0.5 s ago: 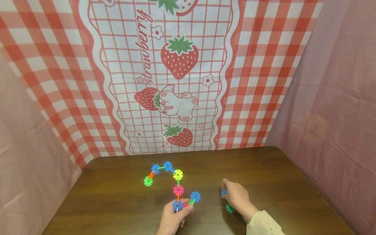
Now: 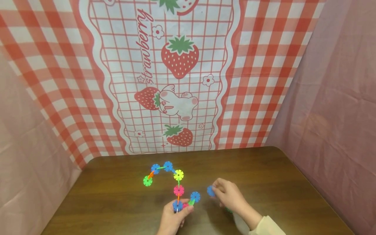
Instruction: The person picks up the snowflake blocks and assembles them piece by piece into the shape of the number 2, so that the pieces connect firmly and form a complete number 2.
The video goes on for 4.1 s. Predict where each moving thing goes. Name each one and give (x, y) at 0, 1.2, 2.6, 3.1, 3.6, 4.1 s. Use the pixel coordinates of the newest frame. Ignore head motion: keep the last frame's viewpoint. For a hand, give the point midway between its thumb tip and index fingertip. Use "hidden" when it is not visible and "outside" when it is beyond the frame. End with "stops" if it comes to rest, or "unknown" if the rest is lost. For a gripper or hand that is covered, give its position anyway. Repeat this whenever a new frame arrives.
blue snowflake block: (211, 191) (202, 194) (201, 192) (199, 189) (199, 189) (204, 194)
dark green snowflake block: hidden hidden (230, 205) (238, 216) (226, 205) (214, 193)
right hand: (215, 188) (206, 189) (227, 205) (234, 208) (235, 209) (218, 190)

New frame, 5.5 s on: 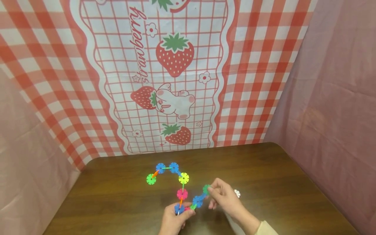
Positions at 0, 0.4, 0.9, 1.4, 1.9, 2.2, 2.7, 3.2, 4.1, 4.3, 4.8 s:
blue snowflake block: (202, 196) (201, 197) (201, 194) (199, 194) (200, 194) (200, 193) (201, 194) (201, 197) (200, 198) (200, 199) (205, 208)
dark green snowflake block: (207, 190) (207, 191) (205, 187) (204, 188) (205, 188) (204, 188) (206, 189) (206, 191) (204, 193) (205, 194) (212, 205)
white snowflake block: (237, 193) (237, 193) (237, 193) (237, 193) (234, 194) (226, 190) (214, 184) (211, 186) (210, 188) (211, 189) (219, 203)
left hand: (197, 206) (197, 206) (196, 204) (194, 204) (195, 204) (195, 204) (195, 204) (196, 205) (194, 207) (194, 209) (188, 207)
right hand: (211, 189) (211, 190) (218, 183) (236, 192) (237, 193) (229, 188) (217, 180) (214, 182) (213, 184) (212, 189) (220, 205)

